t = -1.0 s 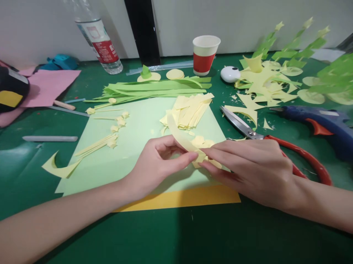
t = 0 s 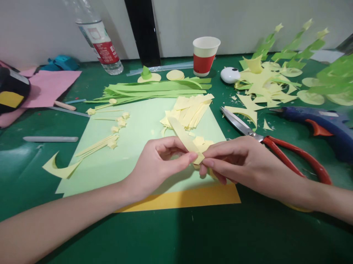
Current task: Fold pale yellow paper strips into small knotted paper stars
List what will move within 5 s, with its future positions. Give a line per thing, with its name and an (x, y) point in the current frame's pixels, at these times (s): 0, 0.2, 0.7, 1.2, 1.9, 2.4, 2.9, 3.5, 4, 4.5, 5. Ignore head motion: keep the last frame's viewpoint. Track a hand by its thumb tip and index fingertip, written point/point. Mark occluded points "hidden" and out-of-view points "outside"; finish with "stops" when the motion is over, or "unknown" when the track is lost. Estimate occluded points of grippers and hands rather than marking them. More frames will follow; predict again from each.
pale yellow paper strip: (192, 147) (195, 149) (204, 151) (207, 145) (207, 147) (207, 147) (206, 148) (216, 157) (214, 162) (193, 149) (190, 137)
left hand: (199, 157)/(198, 160) (201, 161)/(200, 164) (200, 164)/(217, 173) (201, 160)/(210, 167) (204, 162)/(199, 156) (200, 162)/(199, 183) (195, 160)/(200, 187) (193, 158)/(188, 186) (192, 151)/(201, 159) (202, 159)/(202, 161) (204, 145)/(205, 157)
right hand: (200, 163)/(202, 179) (197, 169)/(212, 191) (207, 172)/(218, 194) (205, 149)/(217, 171) (199, 157)/(210, 172) (199, 163)/(209, 172) (200, 160)/(209, 173) (212, 162)/(208, 176) (210, 163)/(221, 181) (205, 160)/(209, 169) (210, 155)/(211, 166)

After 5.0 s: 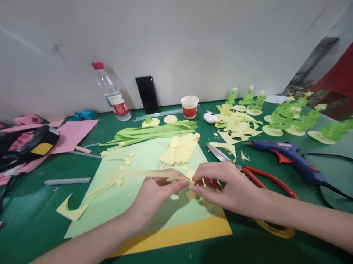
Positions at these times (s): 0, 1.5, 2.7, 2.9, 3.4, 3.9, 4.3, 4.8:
pale yellow paper strip: (179, 176) (212, 156) (215, 159) (215, 163) (206, 166) (196, 169) (204, 169) (205, 175)
left hand: (189, 182)/(190, 191) (205, 168)/(209, 176) (203, 171)/(203, 182) (210, 171)/(214, 178) (204, 171)/(204, 175) (210, 173)/(209, 185) (205, 164)/(207, 174) (208, 166)/(212, 178)
right hand: (193, 189)/(195, 198) (211, 165)/(221, 189) (204, 173)/(214, 196) (204, 174)/(216, 195) (202, 182)/(231, 194) (210, 178)/(236, 197) (207, 174)/(207, 172) (213, 180)/(207, 190)

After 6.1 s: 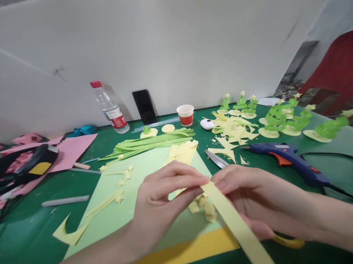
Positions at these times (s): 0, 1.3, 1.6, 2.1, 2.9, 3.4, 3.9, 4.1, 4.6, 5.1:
pale yellow paper strip: (213, 193) (211, 187) (209, 185) (203, 181) (202, 174) (201, 181) (213, 193) (214, 197) (207, 178) (204, 181)
left hand: (202, 187)/(221, 185) (204, 191)/(202, 229) (210, 195)/(208, 221) (193, 181)/(195, 220) (193, 171)/(196, 189) (198, 179)/(206, 190) (202, 195)/(223, 192) (205, 194)/(220, 197) (207, 186)/(206, 182) (201, 183)/(203, 212)
right hand: (212, 192)/(227, 214) (203, 196)/(222, 213) (205, 191)/(224, 209) (199, 188)/(203, 206) (209, 181)/(209, 199) (204, 186)/(216, 205) (207, 189)/(241, 217) (207, 193)/(240, 221) (211, 178)/(220, 206) (204, 188)/(226, 216)

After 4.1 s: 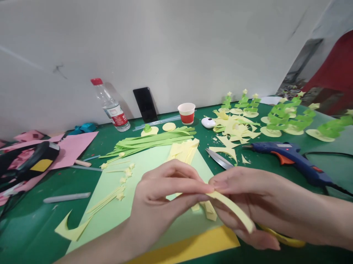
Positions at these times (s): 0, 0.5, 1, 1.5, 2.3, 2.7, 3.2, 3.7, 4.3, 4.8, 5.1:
pale yellow paper strip: (216, 195) (209, 176) (206, 179) (206, 179) (208, 176) (208, 179) (210, 184) (209, 179) (204, 179) (209, 200) (206, 198)
left hand: (207, 192)/(223, 195) (209, 184)/(209, 180) (203, 181)/(205, 210) (202, 183)/(210, 204) (206, 181)/(212, 202) (205, 181)/(209, 200) (204, 178)/(206, 198) (205, 185)/(211, 192) (211, 182)/(207, 206) (211, 200)/(199, 242) (206, 195)/(197, 236)
right hand: (210, 191)/(244, 219) (214, 176)/(222, 205) (206, 186)/(229, 214) (205, 185)/(207, 194) (209, 177)/(211, 190) (215, 178)/(206, 188) (225, 191)/(209, 192) (205, 197)/(226, 197) (210, 177)/(227, 207) (213, 197)/(227, 245) (206, 196)/(222, 231)

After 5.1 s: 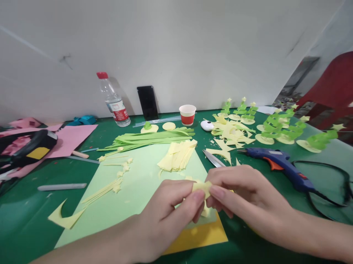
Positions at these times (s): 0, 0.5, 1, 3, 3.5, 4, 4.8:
pale yellow paper strip: (201, 189) (192, 201) (184, 193) (207, 164) (208, 164) (207, 163) (219, 179)
scissors with red and yellow handles: (221, 164) (221, 164) (234, 177) hidden hidden (253, 180) (230, 164)
left hand: (201, 187)/(191, 221) (195, 203)/(190, 231) (186, 192)/(185, 218) (208, 162)/(208, 188) (208, 164)/(208, 188) (207, 162)/(207, 187) (204, 180)/(217, 176)
right hand: (201, 187)/(213, 218) (189, 199)/(213, 226) (244, 197)/(235, 174) unknown

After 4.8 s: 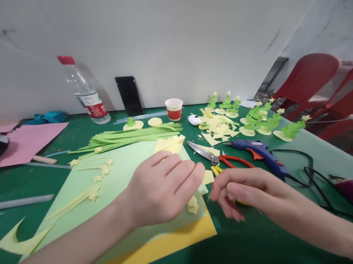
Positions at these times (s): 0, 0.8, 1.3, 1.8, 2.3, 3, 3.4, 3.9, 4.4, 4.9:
pale yellow paper strip: (207, 177) (210, 189) (213, 187) (213, 182) (215, 181) (211, 183) (216, 182) (211, 186) (212, 180) (216, 181)
left hand: (191, 180)/(205, 174) (206, 176)/(191, 209) (210, 177)/(196, 210) (212, 183)/(207, 199) (212, 189)/(210, 202) (221, 186)/(201, 204) (208, 172)/(201, 200) (209, 180)/(188, 199) (206, 176)/(194, 212) (208, 178)/(202, 212)
right hand: (216, 169)/(213, 171) (207, 194)/(224, 212) (207, 183)/(208, 181) (219, 177)/(211, 179) (220, 180)/(212, 182) (216, 181)/(212, 187) (217, 177)/(211, 179) (215, 180)/(206, 186) (217, 177)/(205, 179) (219, 177)/(209, 181)

